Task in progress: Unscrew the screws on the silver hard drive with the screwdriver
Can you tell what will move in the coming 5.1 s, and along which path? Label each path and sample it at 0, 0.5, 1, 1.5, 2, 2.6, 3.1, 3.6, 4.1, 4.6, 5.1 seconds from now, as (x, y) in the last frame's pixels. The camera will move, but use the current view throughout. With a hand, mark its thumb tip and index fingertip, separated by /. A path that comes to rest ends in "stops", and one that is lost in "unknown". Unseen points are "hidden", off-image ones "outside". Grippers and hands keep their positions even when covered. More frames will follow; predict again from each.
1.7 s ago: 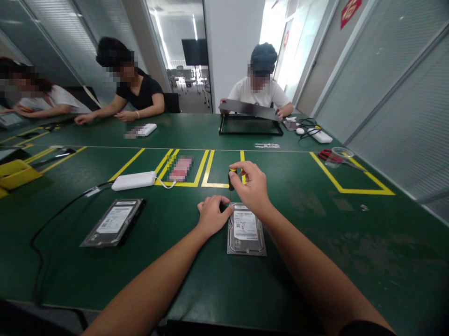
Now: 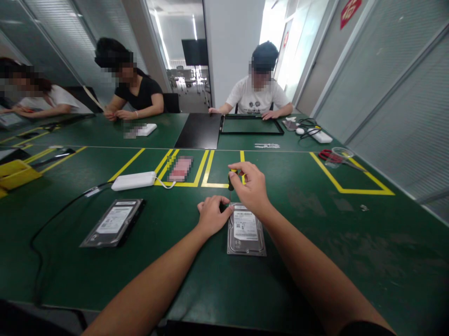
yellow and black screwdriver: (231, 186) (231, 186) (231, 185) (231, 186) (231, 186) (230, 186) (230, 186) (231, 186) (233, 184) (231, 182) (242, 171)
right hand: (234, 173)/(229, 170) (234, 174)/(228, 170) (233, 174)/(228, 168) (231, 174)/(228, 169) (231, 174)/(229, 170) (233, 173)/(230, 171) (231, 175)/(230, 171) (232, 176)/(230, 169) (231, 178)/(230, 167) (226, 180)/(228, 179) (234, 169)/(235, 166)

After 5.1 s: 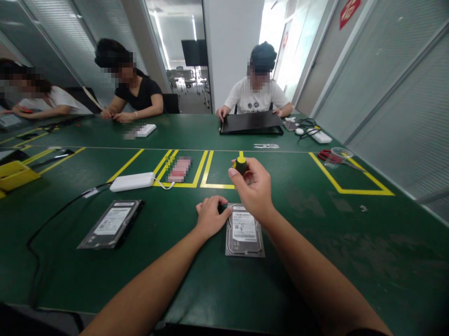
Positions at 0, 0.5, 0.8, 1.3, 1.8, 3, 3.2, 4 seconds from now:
yellow and black screwdriver: (239, 172) (274, 161) (284, 201) (277, 219) (275, 215) (276, 213) (276, 213) (277, 219)
left hand: (229, 208)/(225, 205) (229, 209)/(226, 206) (238, 221)/(236, 221) (251, 255)/(263, 239) (263, 265)/(273, 242) (262, 264)/(267, 243) (260, 263)/(265, 243) (261, 262)/(264, 231)
right hand: (232, 170)/(232, 167) (265, 168)/(267, 161) (280, 205)/(274, 197) (278, 228)/(269, 222) (277, 234)/(270, 225) (280, 232)/(273, 223) (278, 232)/(271, 223) (329, 226)/(330, 224)

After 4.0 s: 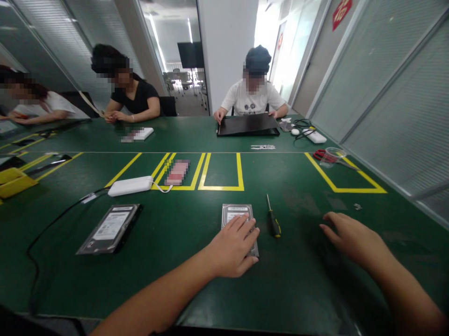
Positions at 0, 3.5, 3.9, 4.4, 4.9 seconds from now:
small silver screw: hidden (354, 206) (277, 213) (251, 224) (250, 228)
left hand: (258, 262)/(260, 231) (257, 262)/(261, 231) (256, 263)/(260, 231) (247, 229)/(243, 231) (250, 233)/(250, 231)
right hand: (323, 225)/(324, 223) (351, 203)/(355, 213) (279, 211)/(282, 216) (253, 220)/(255, 226) (249, 228)/(252, 233)

